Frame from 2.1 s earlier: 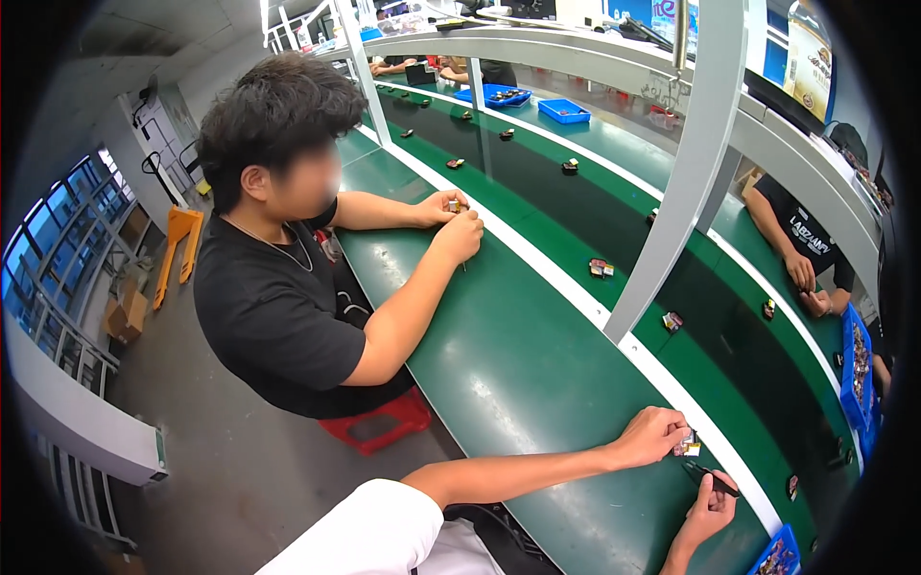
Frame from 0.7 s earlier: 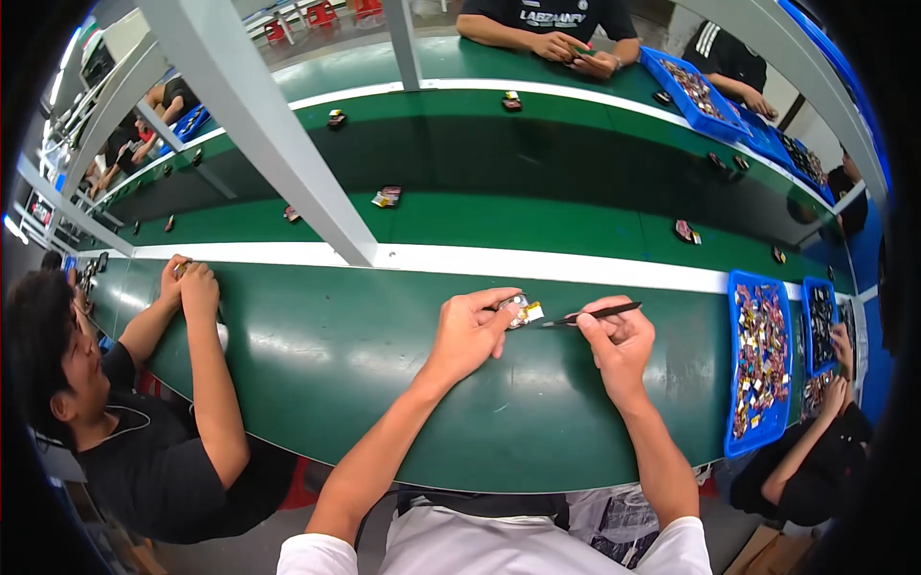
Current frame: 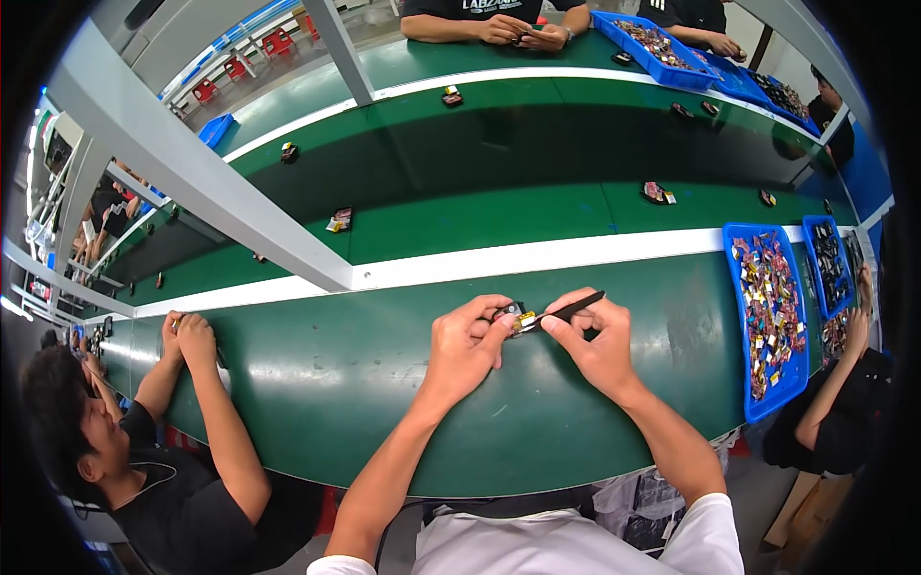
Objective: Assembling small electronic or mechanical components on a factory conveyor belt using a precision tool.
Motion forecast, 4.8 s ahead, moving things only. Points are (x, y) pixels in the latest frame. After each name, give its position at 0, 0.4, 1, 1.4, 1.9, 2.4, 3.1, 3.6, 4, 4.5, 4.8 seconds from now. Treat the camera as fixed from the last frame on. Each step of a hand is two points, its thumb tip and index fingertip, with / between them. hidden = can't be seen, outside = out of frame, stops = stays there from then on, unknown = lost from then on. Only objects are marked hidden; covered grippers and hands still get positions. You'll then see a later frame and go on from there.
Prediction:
black tweezers: (564, 309) (566, 306) (567, 305) (568, 306) (569, 306) (571, 315) (584, 319) (589, 320) (594, 325) (606, 331) (599, 340)
small black module with battery: (518, 318) (523, 319) (523, 318) (526, 321) (525, 321) (526, 321) (538, 318) (545, 317) (553, 318) stops
left hand: (510, 318)/(511, 304) (513, 322)/(515, 305) (512, 320)/(516, 302) (515, 323)/(519, 304) (510, 318)/(515, 305) (512, 313)/(523, 306) (522, 310)/(531, 299) (530, 309)/(538, 300) (539, 311)/(546, 302) (561, 316)/(561, 302) (554, 319)/(556, 307)
right hand: (549, 319)/(554, 311) (553, 315)/(555, 308) (554, 315)/(555, 308) (554, 316)/(556, 308) (554, 317)/(556, 308) (553, 322)/(558, 315) (565, 324)/(570, 317) (571, 327)/(578, 324) (577, 331)/(582, 325) (589, 330)/(593, 331) (584, 338)/(586, 337)

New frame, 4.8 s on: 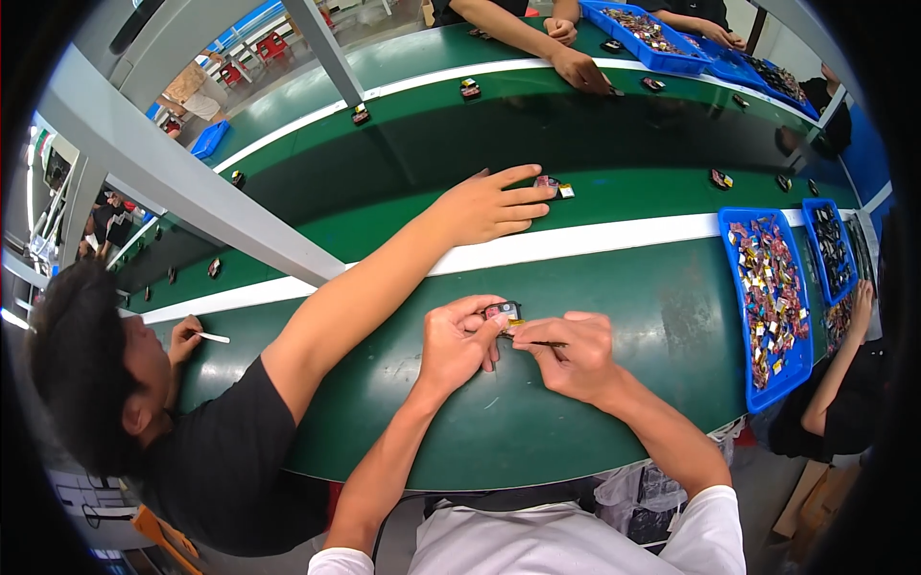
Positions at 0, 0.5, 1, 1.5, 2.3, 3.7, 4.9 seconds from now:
black tweezers: (543, 342) (587, 277) stops
small black module with battery: (505, 315) (523, 296) (523, 303) (521, 303) (512, 300) (516, 299) hidden
left hand: (502, 318)/(506, 306) (519, 297)/(518, 283) (519, 304)/(520, 288) stops
right hand: (529, 339)/(526, 339) (574, 280)/(581, 272) (575, 283)/(583, 274) (576, 279)/(583, 272) (570, 279)/(579, 271) stops

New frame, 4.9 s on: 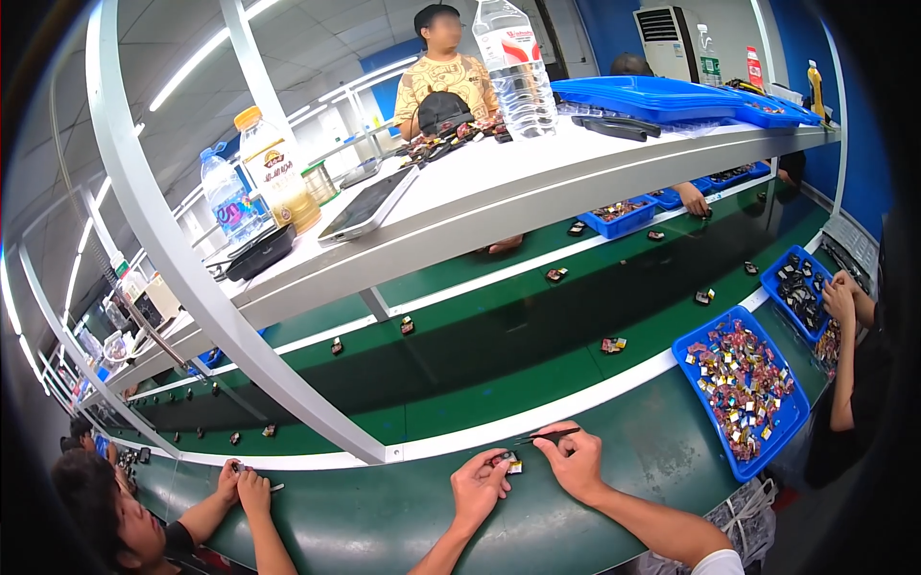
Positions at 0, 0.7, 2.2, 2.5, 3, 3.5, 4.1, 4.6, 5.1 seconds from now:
small black module with battery: hidden (505, 462) (498, 454) (495, 452) (496, 450) (497, 449) (500, 449) (468, 396) (484, 367)
right hand: (538, 440)/(545, 435) (540, 442)/(546, 435) (544, 441)/(551, 435) (545, 441)/(552, 436) (546, 441)/(553, 435) (546, 442)/(553, 436) (546, 442)/(554, 436) (551, 432)/(557, 427) (552, 428)/(559, 424)

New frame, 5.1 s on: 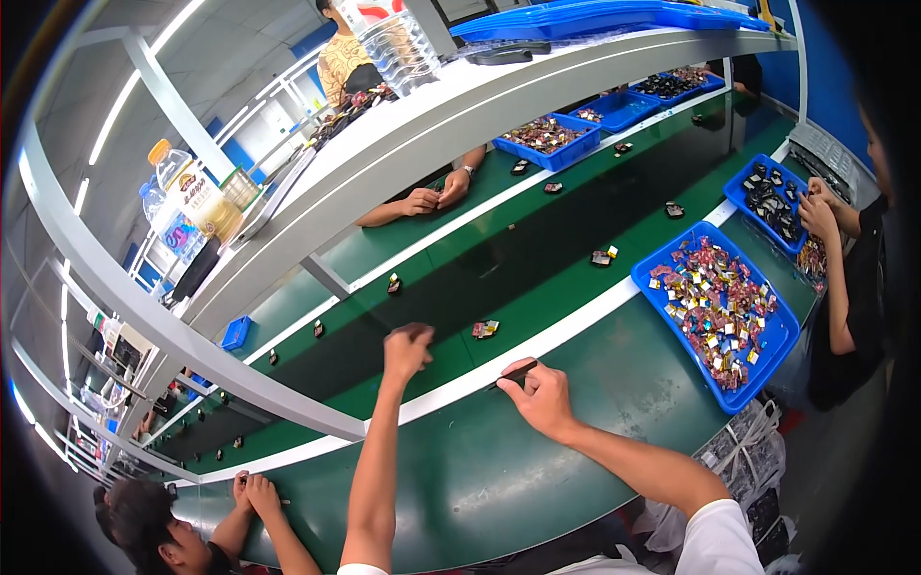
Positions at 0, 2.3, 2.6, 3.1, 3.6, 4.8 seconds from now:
small black module with battery: (416, 332) (317, 381) stops
small black module with battery: (485, 329) (428, 419) stops
left hand: (427, 330)/(426, 332) (462, 419)/(469, 409) stops

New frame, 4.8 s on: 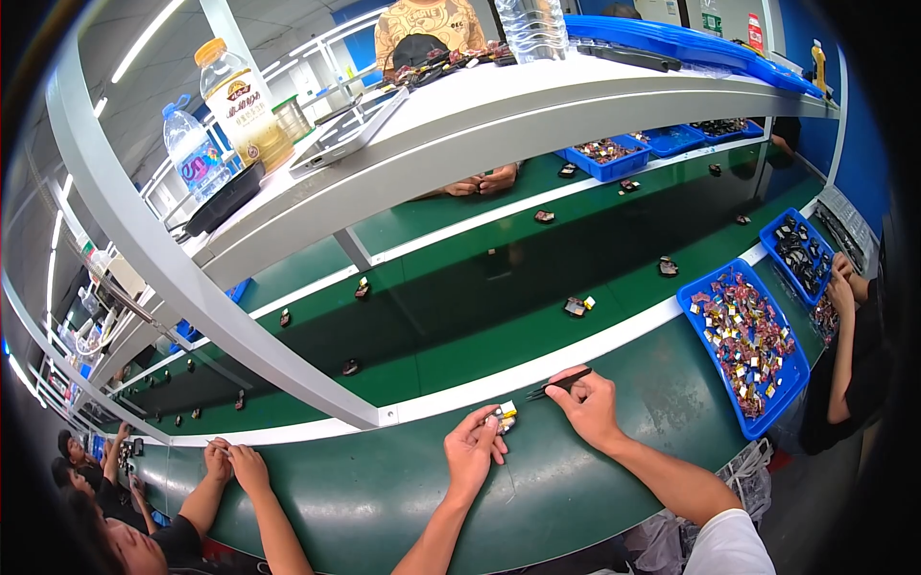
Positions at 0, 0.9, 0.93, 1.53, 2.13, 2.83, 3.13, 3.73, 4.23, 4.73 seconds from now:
black tweezers: (560, 382) (559, 396) (558, 397) (556, 397) (557, 394) (557, 395) (559, 396) (557, 402) stops
left hand: (495, 419)/(500, 408) (508, 411)/(510, 401) (509, 412)/(511, 401) (515, 410)/(515, 398) (516, 413)/(517, 399) (517, 413)/(518, 398) (513, 410)/(518, 399) stops
right hand: (552, 388)/(557, 382) (547, 404)/(551, 395) (546, 405)/(550, 396) (546, 405)/(550, 397) (549, 398)/(551, 396) (549, 402)/(549, 396) (548, 405)/(551, 395) (545, 409)/(548, 401) stops

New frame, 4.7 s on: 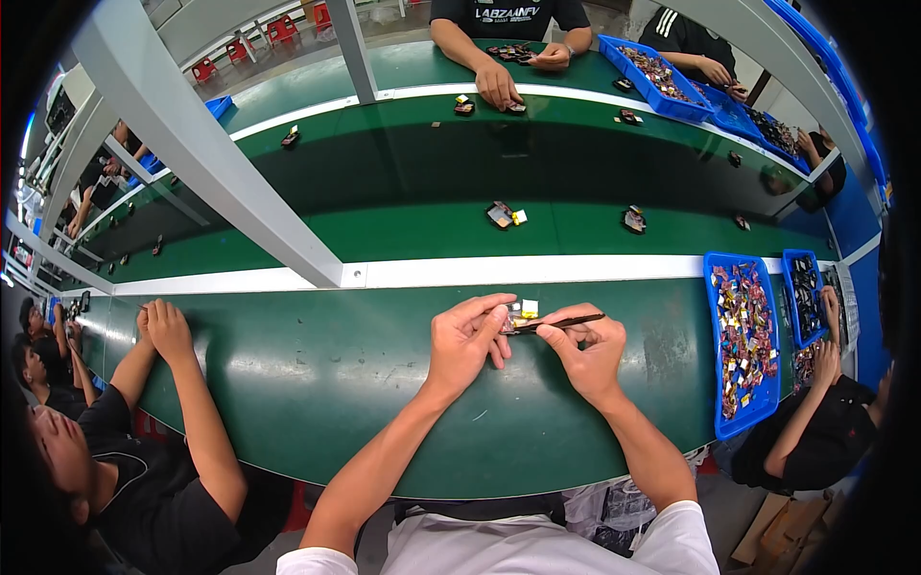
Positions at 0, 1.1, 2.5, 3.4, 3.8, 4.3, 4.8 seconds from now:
black tweezers: (560, 323) (558, 331) (585, 288) (563, 293) (563, 293) (560, 301) (569, 304)
small black module with battery: (521, 315) (521, 316) (510, 212) (471, 214) stops
small black module with battery: (504, 216) (504, 216) (504, 216) (430, 218) (425, 219) (460, 270) (499, 322)
left hand: (503, 308)/(513, 297) (505, 310)/(513, 299) (519, 200)/(501, 188) (424, 207)/(398, 206) (417, 214)/(396, 219) (435, 249)/(430, 250) (494, 295)/(499, 295)
right hand: (541, 326)/(548, 318) (539, 333)/(542, 330) (572, 287)/(580, 279) (551, 297)/(560, 301) (548, 298)/(557, 292) (547, 304)/(557, 297) (558, 307)/(563, 300)

